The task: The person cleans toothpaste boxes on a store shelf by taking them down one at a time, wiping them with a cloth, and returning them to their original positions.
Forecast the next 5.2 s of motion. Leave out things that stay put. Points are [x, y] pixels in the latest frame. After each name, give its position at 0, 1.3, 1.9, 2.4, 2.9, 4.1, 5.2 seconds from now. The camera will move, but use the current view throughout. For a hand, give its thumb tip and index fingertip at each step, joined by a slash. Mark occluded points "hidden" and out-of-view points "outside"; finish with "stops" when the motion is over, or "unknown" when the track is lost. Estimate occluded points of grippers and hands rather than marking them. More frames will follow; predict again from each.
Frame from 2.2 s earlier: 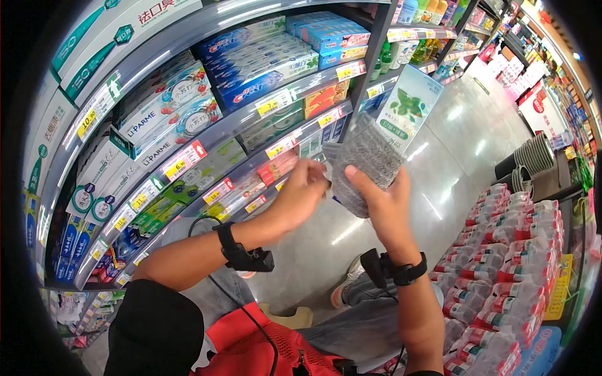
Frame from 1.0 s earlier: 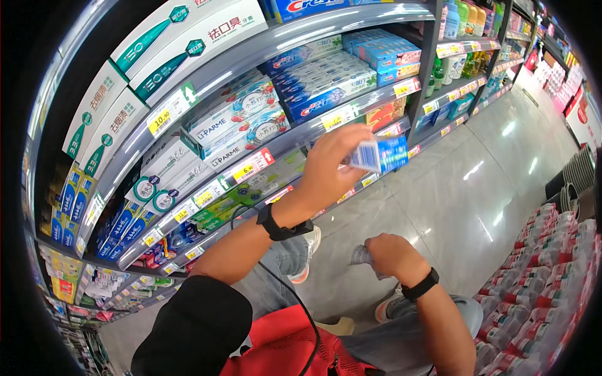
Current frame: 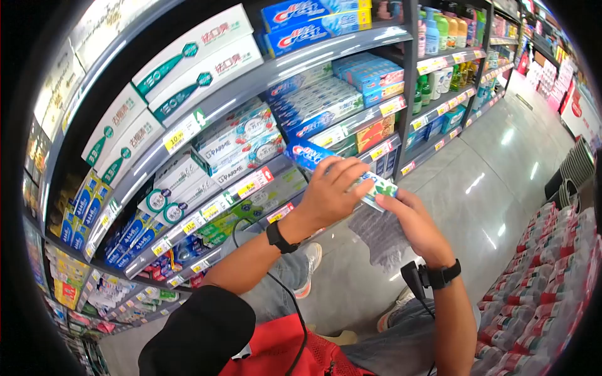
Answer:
blue Crest toothpaste box with mint leaves: [342, 175] [312, 71] [315, 76] [319, 76] [303, 85] stops
gray striped cloth: [380, 235] [423, 247] [413, 248] [408, 250] [397, 250] [421, 359] [408, 296]
left hand: [361, 194]/[372, 185] [310, 73]/[305, 63] [314, 79]/[310, 69] [322, 87]/[309, 71] [221, 221]/[233, 210] [241, 316]/[245, 310] [251, 316]/[252, 308]
right hand: [380, 197]/[373, 199] [415, 227]/[417, 217] [407, 223]/[405, 219] [400, 231]/[400, 221] [399, 240]/[391, 228] [416, 364]/[433, 347] [416, 294]/[424, 285]

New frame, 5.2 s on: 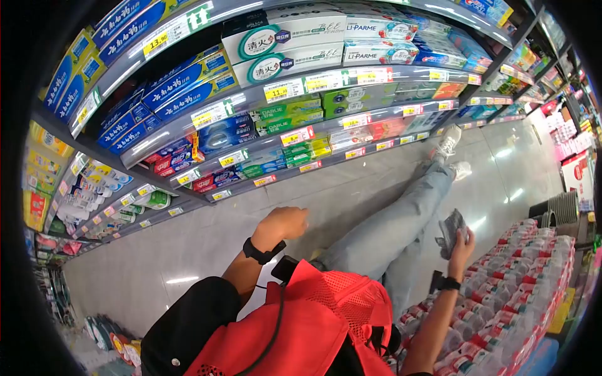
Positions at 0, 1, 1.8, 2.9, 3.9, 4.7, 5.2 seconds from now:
gray striped cloth: [451, 232] [407, 202] [397, 206] [410, 190] stops
left hand: [303, 227]/[302, 217] [331, 197]/[330, 188] [309, 126]/[306, 122] [309, 117]/[281, 91] unknown
right hand: [460, 231]/[465, 226] [419, 194]/[413, 193] [405, 191]/[398, 190] [421, 187]/[412, 179] stops

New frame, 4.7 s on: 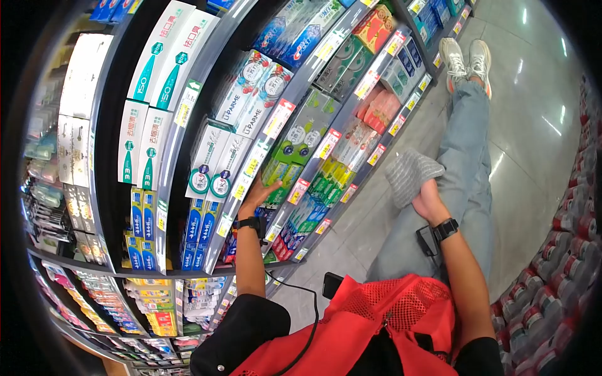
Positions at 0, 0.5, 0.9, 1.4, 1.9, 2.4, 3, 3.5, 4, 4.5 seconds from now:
left hand: [281, 184]/[259, 164] [283, 184]/[260, 161] [286, 184]/[266, 162] [283, 183]/[263, 163] [282, 186]/[260, 170] [245, 226]/[235, 221] [249, 219]/[240, 215] [243, 224]/[234, 216] [248, 229]/[241, 219] [241, 218]/[233, 211]

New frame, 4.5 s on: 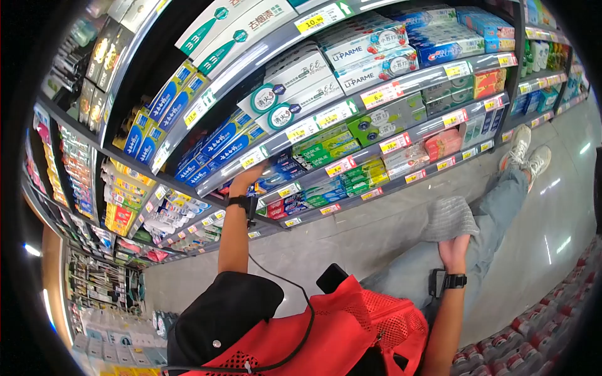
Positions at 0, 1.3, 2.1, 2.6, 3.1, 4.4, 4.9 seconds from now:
gray striped cloth: [449, 219] hidden [454, 220] [452, 221] [465, 228] [472, 228] [470, 224]
green and silver toothpaste box: [386, 116] [386, 116] [386, 116] [386, 116] [386, 116] [386, 116] [401, 109]
left hand: [270, 160]/[265, 148] [284, 171]/[269, 147] [288, 175]/[272, 147] [287, 174]/[277, 145] [309, 191]/[297, 180] [401, 141]/[404, 128] [391, 125]/[380, 98]

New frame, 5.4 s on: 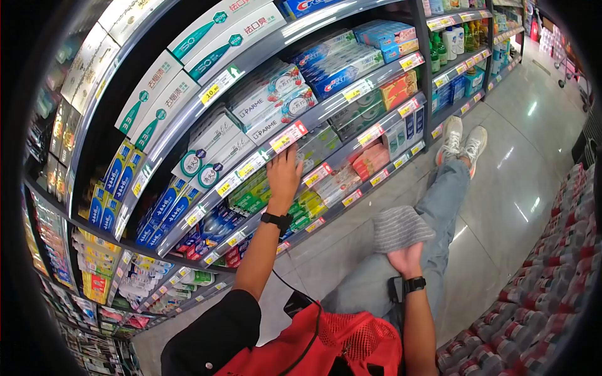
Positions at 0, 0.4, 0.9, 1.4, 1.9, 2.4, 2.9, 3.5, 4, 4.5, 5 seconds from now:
gray striped cloth: [402, 228] [404, 230] [397, 234] [433, 230] [431, 235] [441, 244] [463, 259] [430, 251] [404, 248] [388, 253] [413, 250]
green and silver toothpaste box: [310, 146] [326, 168] [391, 233] [391, 257] [419, 240] [425, 245] [433, 248] [437, 234] [417, 219] [360, 214] [366, 237]
left hand: [301, 164]/[294, 143] [320, 191]/[314, 167] [380, 246]/[384, 224] [375, 269]/[382, 235] [376, 268]/[382, 239] [377, 266]/[383, 241] [382, 253]/[394, 242] [390, 273]/[390, 236] [382, 263]/[377, 222] [371, 237]/[369, 210] [385, 264]/[381, 227]
right hand: [419, 222]/[400, 214] [418, 224]/[402, 216] [393, 232]/[395, 218] [434, 227]/[433, 220] [434, 232]/[428, 223] [436, 239]/[445, 228] [476, 260]/[465, 224] [424, 251]/[423, 237] [387, 253]/[409, 228] [369, 265]/[377, 244] [419, 240]/[401, 231]

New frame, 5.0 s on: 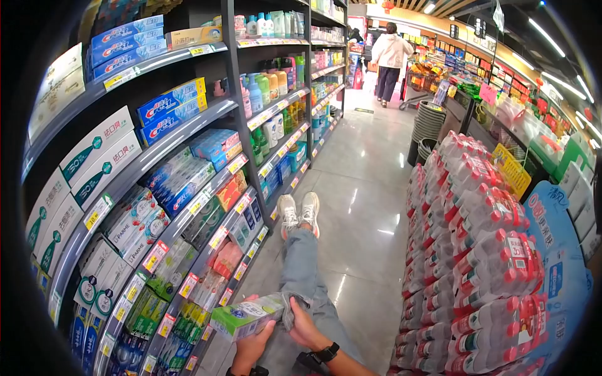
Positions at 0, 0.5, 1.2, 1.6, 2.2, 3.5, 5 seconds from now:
gray striped cloth: [293, 308] [293, 317] [283, 321] [289, 332] [309, 361] hidden [251, 281]
green and silver toothpaste box: [249, 315] [258, 314] [262, 326] [259, 334] [244, 347] [218, 215] [173, 253]
left hand: [274, 325]/[254, 301] [267, 328]/[241, 306] [266, 341]/[252, 317] [256, 343]/[245, 324] [235, 355]/[233, 349] [217, 211]/[215, 208] [178, 263]/[166, 252]
right hand: [292, 299]/[275, 301] [308, 301]/[281, 297] [278, 328]/[275, 300] [278, 339]/[274, 311] [323, 325]/[282, 316] [252, 198]/[245, 205] [259, 280]/[259, 275]

